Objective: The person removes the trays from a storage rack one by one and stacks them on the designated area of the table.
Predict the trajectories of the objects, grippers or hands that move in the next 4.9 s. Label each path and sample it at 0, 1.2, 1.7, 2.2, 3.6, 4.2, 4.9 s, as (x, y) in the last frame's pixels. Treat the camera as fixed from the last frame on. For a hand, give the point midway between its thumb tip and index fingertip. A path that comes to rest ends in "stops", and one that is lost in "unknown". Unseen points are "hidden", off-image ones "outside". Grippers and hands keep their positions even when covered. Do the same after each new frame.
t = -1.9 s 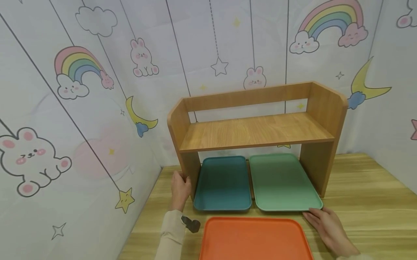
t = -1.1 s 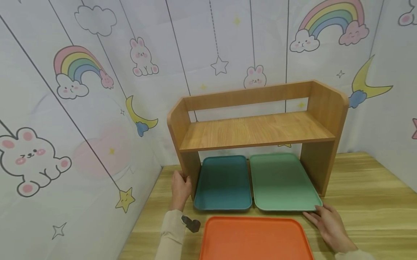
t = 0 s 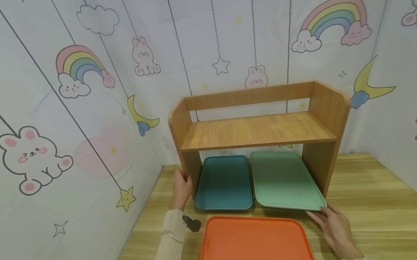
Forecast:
mint green tray: (285, 179) (286, 176) (283, 179) (280, 183) (268, 198) (264, 206) (262, 214)

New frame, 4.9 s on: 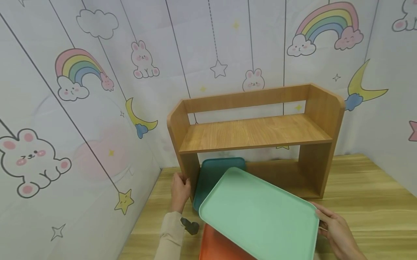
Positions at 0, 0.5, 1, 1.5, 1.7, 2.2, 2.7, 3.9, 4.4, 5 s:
mint green tray: (260, 214) (260, 220) (262, 228) (261, 236) (260, 239) (258, 243) (257, 245) (256, 245) stops
right hand: (306, 203) (306, 204) (304, 207) (299, 210) (296, 211) (291, 215) (289, 216) (290, 216) (290, 214) (281, 197)

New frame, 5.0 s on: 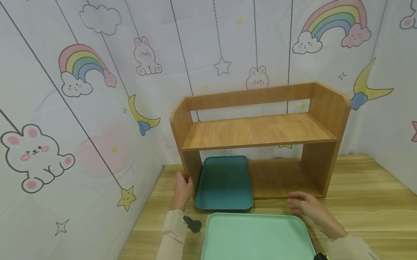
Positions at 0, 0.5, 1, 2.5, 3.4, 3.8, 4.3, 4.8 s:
teal blue tray: (225, 183) (225, 183) (225, 183) (223, 181) (228, 180) (231, 177) (233, 177) (237, 179)
right hand: (283, 196) (270, 194) (257, 193) (246, 193) (251, 191) (256, 189) (259, 189) (265, 191)

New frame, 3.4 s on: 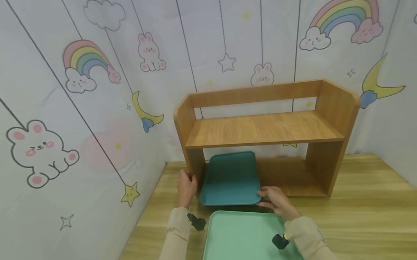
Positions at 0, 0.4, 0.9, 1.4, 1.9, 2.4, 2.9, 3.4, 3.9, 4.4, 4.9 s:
teal blue tray: (231, 178) (234, 175) (237, 176) (241, 177) (246, 180) (248, 185) (251, 194) (254, 202) (258, 210) (260, 216) (262, 221)
right hand: (255, 190) (260, 188) (263, 188) (269, 191) (275, 192) (280, 195) (285, 197) (290, 200) (296, 203) (298, 203) (299, 205)

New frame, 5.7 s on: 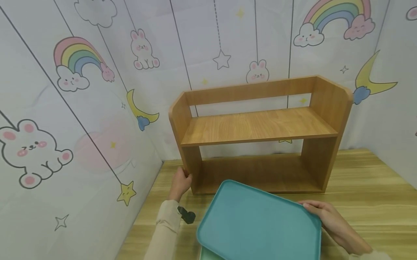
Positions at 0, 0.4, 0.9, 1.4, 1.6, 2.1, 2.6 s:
teal blue tray: (261, 225) (259, 228) (258, 232) (261, 235) (261, 236) stops
right hand: (293, 202) (290, 202) (287, 203) (286, 203) (285, 203) (282, 201) (278, 202)

